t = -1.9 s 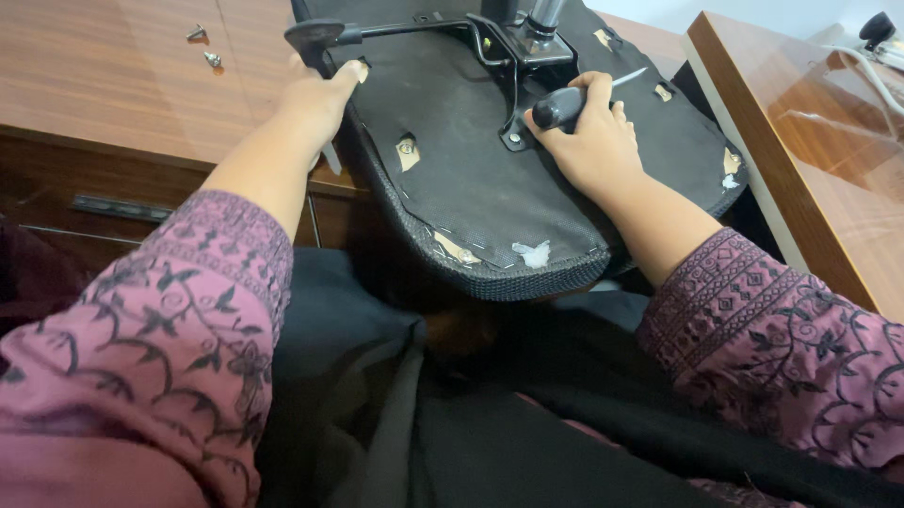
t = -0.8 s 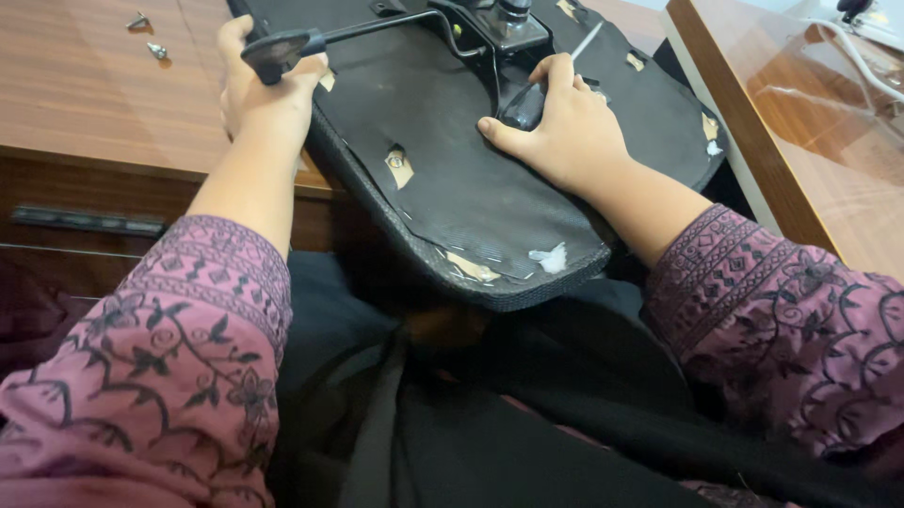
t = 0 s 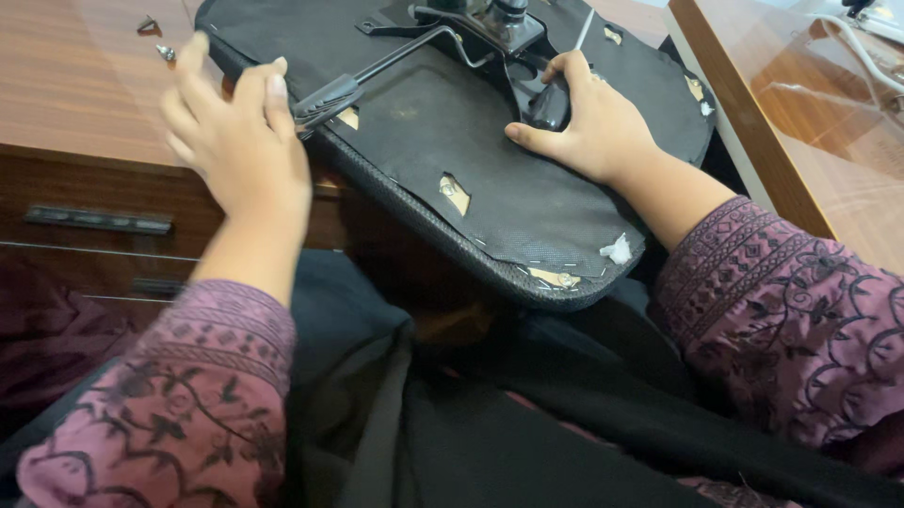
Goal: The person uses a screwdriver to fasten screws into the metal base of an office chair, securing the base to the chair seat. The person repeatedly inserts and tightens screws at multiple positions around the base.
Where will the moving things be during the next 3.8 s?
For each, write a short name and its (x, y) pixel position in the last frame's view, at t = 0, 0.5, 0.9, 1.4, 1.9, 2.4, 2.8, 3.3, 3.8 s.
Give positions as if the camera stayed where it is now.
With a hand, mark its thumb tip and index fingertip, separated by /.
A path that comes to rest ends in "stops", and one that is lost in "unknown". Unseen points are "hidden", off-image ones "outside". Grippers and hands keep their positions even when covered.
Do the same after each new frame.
black-handled screwdriver: (561, 82) (572, 81) (565, 91) (554, 90) (575, 91) (583, 92) (560, 106) (552, 116) (581, 91)
left hand: (281, 82)/(281, 71) (327, 33)/outside (321, 5)/outside (259, 10)/(194, 21) (243, 54)/(164, 61) (258, 99)/(180, 99) (284, 45)/(234, 57) (294, 23)/(242, 60) (294, 62)/(239, 100)
right hand: (514, 138)/(554, 76) (502, 121)/(579, 68) (519, 131)/(571, 77) (518, 130)/(555, 73) (541, 125)/(572, 79) (551, 128)/(573, 83) (556, 121)/(554, 92) (558, 122)/(545, 103) (568, 106)/(572, 84)

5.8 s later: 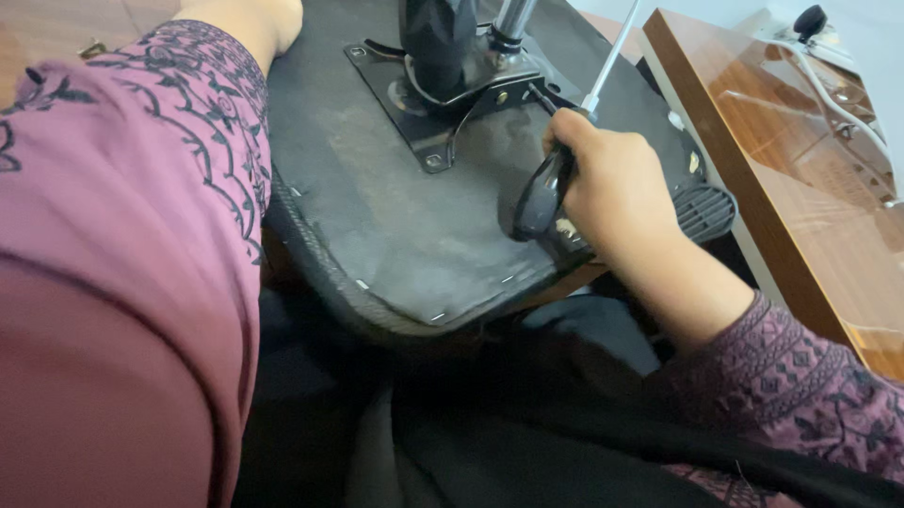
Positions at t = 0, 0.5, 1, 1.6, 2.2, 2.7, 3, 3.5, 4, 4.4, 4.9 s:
black office chair seat with metal base: (473, 127) (455, 117) (466, 118) (471, 143) (463, 129) (472, 142) (482, 150) (485, 143) (467, 159) stops
black-handled screwdriver: (562, 162) (616, 126) (638, 100) (613, 256) (613, 277) (625, 229) (608, 231) (605, 228) (609, 222) (615, 206) (643, 194)
silver screw: (65, 59) (65, 59) (65, 59) (65, 59) (65, 59) (65, 59) (65, 59) (65, 59) (147, 60) hidden hidden
right hand: (572, 163)/(555, 144) (595, 142)/(610, 122) (623, 121)/(626, 97) (575, 283)/(602, 241) (564, 313)/(596, 244) (584, 267)/(604, 208) (578, 260)/(601, 211) (568, 254)/(600, 209) (571, 245)/(600, 199) (581, 230)/(611, 192) (610, 211)/(633, 171)

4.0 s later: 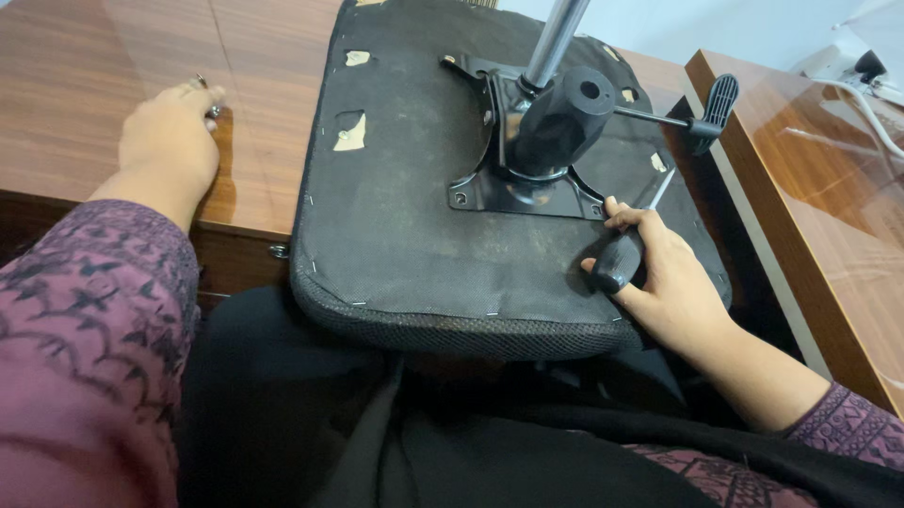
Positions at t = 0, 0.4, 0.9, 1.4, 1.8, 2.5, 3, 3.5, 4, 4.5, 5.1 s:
black-handled screwdriver: (626, 248) (631, 233) (658, 222) (659, 225) (654, 222) (653, 217) (658, 213) (660, 213) (657, 211) (645, 207) (651, 204)
left hand: (206, 114)/(220, 90) (325, 101)/(319, 103) (454, 172)/(447, 180) (453, 172)/(446, 178) (454, 172)/(447, 176) (455, 180)/(451, 183) (457, 177)/(455, 183) (458, 180)/(459, 184) (459, 180)/(460, 183) (458, 175)/(452, 175) (470, 181)/(435, 188)
right hand: (591, 270)/(617, 226) (600, 255)/(628, 220) (627, 237)/(647, 200) (620, 239)/(649, 207) (621, 226)/(647, 200) (620, 216)/(644, 194) (631, 206)/(648, 192) (630, 204)/(648, 192) (616, 210)/(647, 196) (600, 214)/(637, 194) (611, 212)/(644, 194)

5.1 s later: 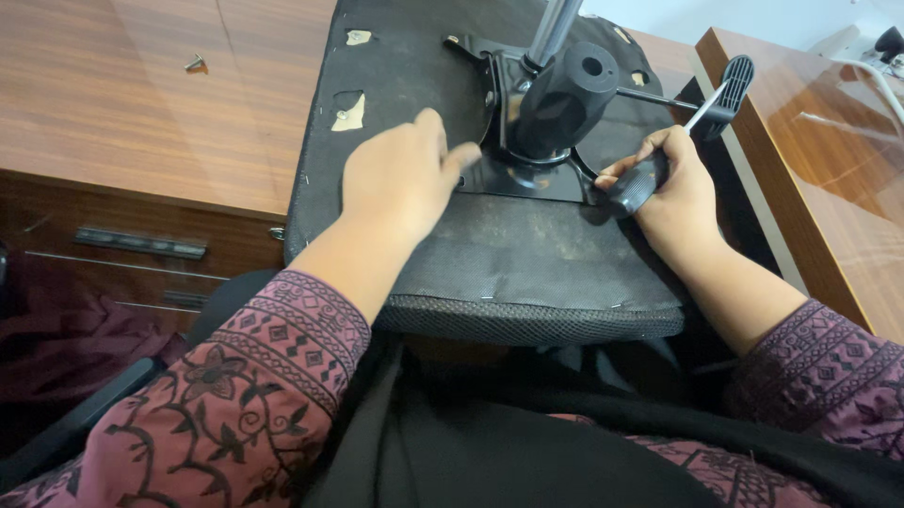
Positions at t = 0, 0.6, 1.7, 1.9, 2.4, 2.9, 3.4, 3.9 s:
black-handled screwdriver: (651, 169) (647, 172) (672, 168) (658, 173) (652, 174) (651, 173) (646, 172) (653, 164)
left hand: (469, 147)/(434, 155) (470, 157)/(455, 167) (453, 127)/(434, 142) (461, 136)/(446, 147) (475, 148)/(451, 163) (475, 147)/(449, 154) (472, 156)/(452, 162) (461, 126)/(440, 138)
right hand: (611, 179)/(644, 159) (608, 175)/(636, 157) (633, 167)/(663, 151) (610, 186)/(646, 159) (606, 178)/(643, 158) (627, 176)/(643, 152) (601, 185)/(637, 153) (609, 169)/(640, 146)

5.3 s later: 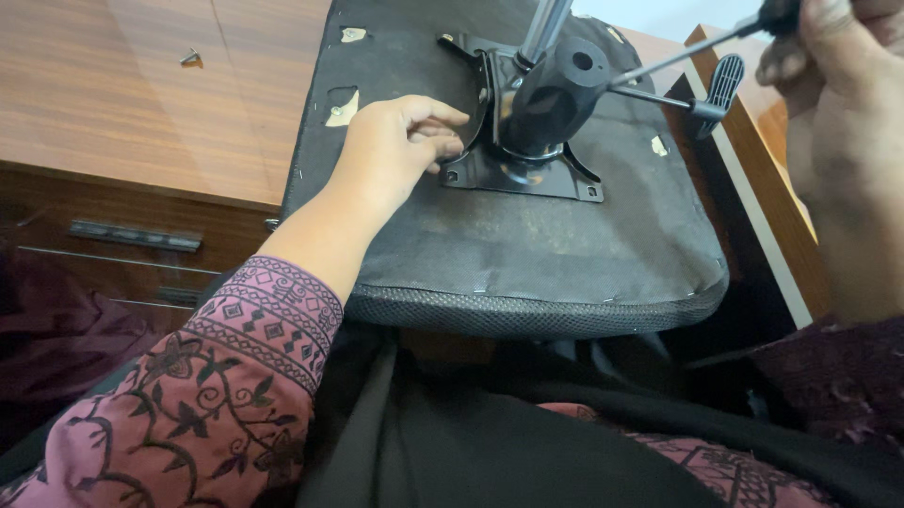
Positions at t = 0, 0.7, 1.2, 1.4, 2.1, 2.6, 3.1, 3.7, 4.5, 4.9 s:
black-handled screwdriver: (756, 25) (544, 5) (559, 32) (544, 33) (509, 29) (489, 8) (499, 3) (491, 17) (503, 20) (474, 25)
left hand: (456, 140)/(462, 121) (459, 173)/(457, 162) (445, 172)/(450, 158) (443, 169)/(449, 148) (465, 172)/(454, 158) (471, 154)/(453, 140) (484, 102)/(472, 85) (474, 95)/(474, 86) (477, 131)/(465, 121) (468, 127)/(468, 117)
right hand: (819, 29)/(799, 44) outside (539, 38)/outside (531, 48)/outside (495, 58)/(495, 4) (469, 52)/(482, 36) (490, 48)/(485, 24) (491, 88)/(459, 60) (477, 103)/(466, 98) (473, 112)/(465, 101)

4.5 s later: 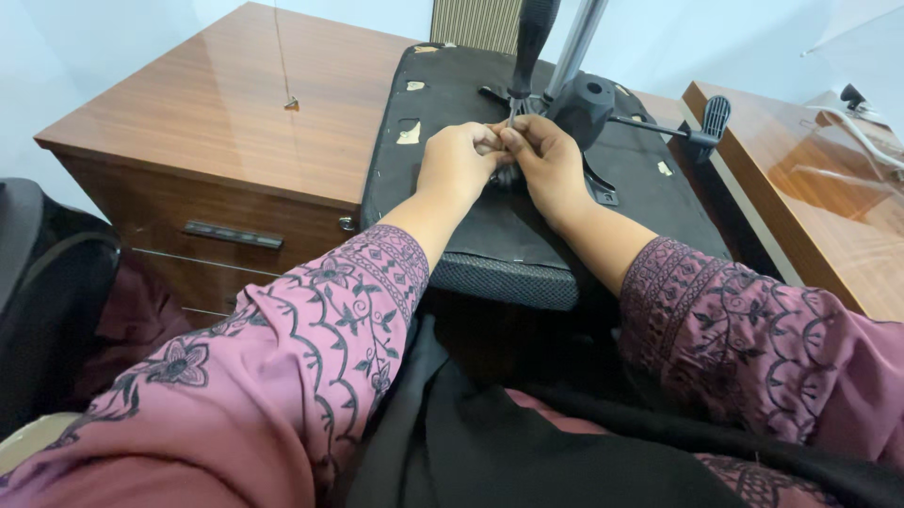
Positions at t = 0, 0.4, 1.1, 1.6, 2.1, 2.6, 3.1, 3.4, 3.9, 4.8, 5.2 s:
black-handled screwdriver: (524, 71) (502, 76) (512, 69) (532, 46) (560, 27) (563, 43) (564, 54) (563, 53) (597, 84) (498, 60) (501, 61)
left hand: (506, 157)/(496, 150) (498, 154)/(497, 147) (494, 159)/(498, 152) (534, 83)/(504, 54) (563, 43)/(535, 13) (550, 58)/(541, 40) (559, 72)/(552, 60) (565, 74)/(548, 60) (560, 94)/(550, 92) (486, 84)/(486, 77) (485, 85)/(487, 83)
right hand: (505, 133)/(496, 129) (501, 140)/(495, 132) (502, 140)/(492, 130) (511, 137)/(502, 126) (504, 161)/(508, 146) (496, 170)/(514, 163) (497, 168)/(518, 166) (506, 166)/(515, 154) (511, 162)/(515, 158) (503, 177)/(508, 168) (498, 175)/(502, 167)

